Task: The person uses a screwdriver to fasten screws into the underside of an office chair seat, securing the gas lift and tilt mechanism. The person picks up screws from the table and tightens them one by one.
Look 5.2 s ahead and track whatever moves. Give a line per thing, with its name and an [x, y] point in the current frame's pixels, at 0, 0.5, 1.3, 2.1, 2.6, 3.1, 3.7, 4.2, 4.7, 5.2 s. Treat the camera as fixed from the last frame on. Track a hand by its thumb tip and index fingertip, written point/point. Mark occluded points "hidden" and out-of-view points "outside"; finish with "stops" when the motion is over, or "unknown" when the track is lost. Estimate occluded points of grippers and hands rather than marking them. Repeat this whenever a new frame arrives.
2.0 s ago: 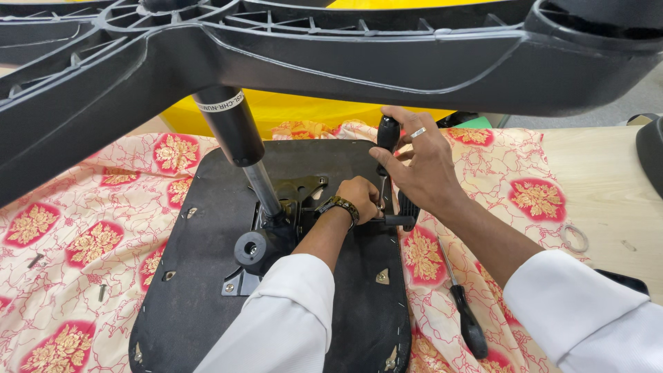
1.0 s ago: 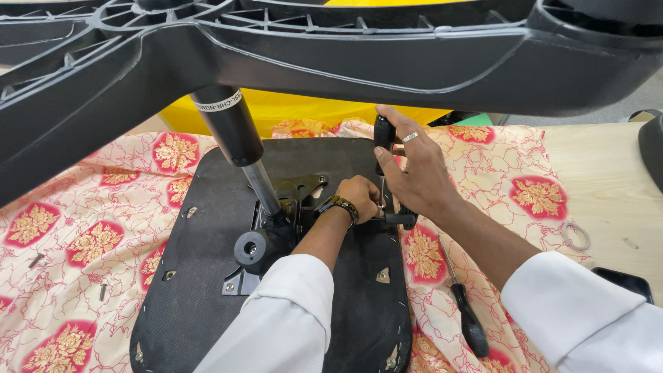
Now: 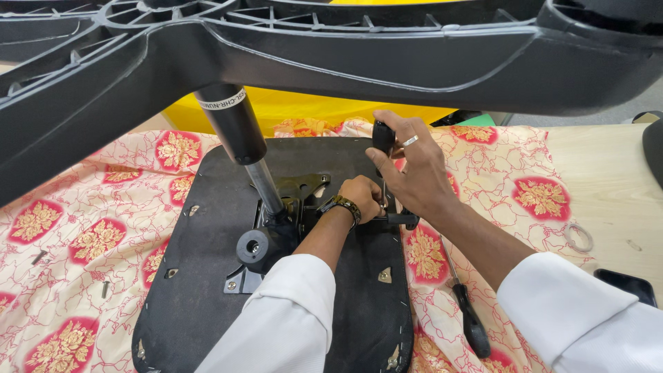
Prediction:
black-handled screwdriver: [383, 150] [384, 149] [387, 152] [390, 152] [389, 154] [390, 149] [394, 157] [397, 155] [393, 160] [399, 164]
right hand: [371, 153]/[378, 114] [377, 152]/[379, 109] [376, 158]/[385, 113] [383, 155]/[393, 107] [379, 156]/[389, 115] [381, 150]/[389, 105] [385, 161]/[402, 108] [388, 163]/[410, 116] [383, 171]/[384, 152] [381, 175]/[386, 156]

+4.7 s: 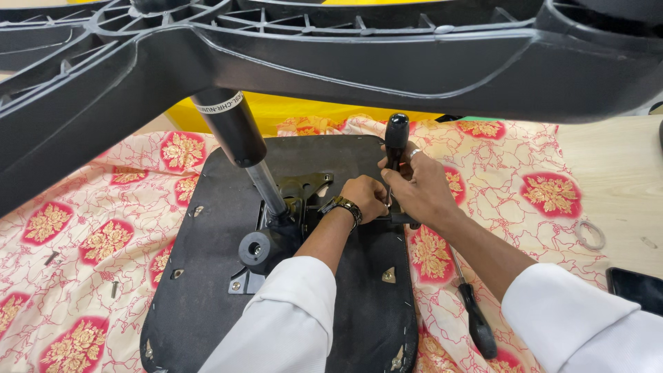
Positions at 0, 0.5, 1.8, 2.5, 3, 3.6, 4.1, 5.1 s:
left hand: [386, 213]/[384, 206] [386, 214]/[384, 206] [397, 208]/[386, 205] [396, 206]/[387, 205] [393, 206]/[385, 202] [393, 205]/[385, 200] [391, 202]/[384, 196] [392, 207]/[388, 191]
right hand: [384, 170]/[384, 151] [382, 174]/[387, 155] [384, 185]/[389, 169] [384, 185]/[387, 169] [383, 192]/[387, 172] [380, 192]/[390, 187] [382, 188]/[387, 182] [377, 192]/[389, 192]

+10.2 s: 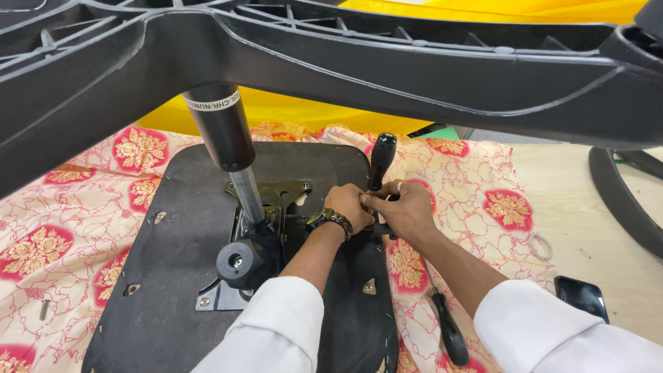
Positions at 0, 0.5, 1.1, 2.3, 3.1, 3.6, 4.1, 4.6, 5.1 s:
right hand: [365, 200]/[376, 202] [365, 199]/[376, 201] [362, 198]/[375, 200] [364, 188]/[375, 166] [365, 184]/[369, 179] [362, 189]/[371, 179] [363, 186]/[363, 171] [365, 188]/[365, 172] [363, 184]/[372, 167]

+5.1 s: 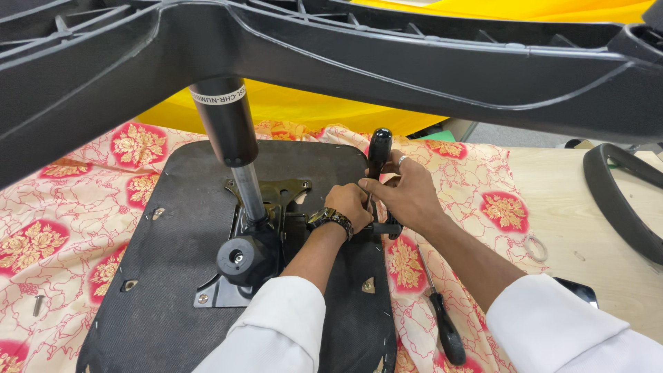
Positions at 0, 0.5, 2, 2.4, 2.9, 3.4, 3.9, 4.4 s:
left hand: [368, 214]/[366, 210] [371, 215]/[366, 209] [380, 213]/[365, 212] [379, 200]/[367, 202] [381, 204]/[369, 197] [376, 200]/[375, 192] stops
right hand: [366, 184]/[375, 167] [363, 181]/[382, 145] [363, 177]/[382, 153] [371, 177]/[381, 152] [374, 173]/[385, 146] [372, 172]/[384, 147] [371, 171]/[383, 147] [370, 173]/[382, 155]

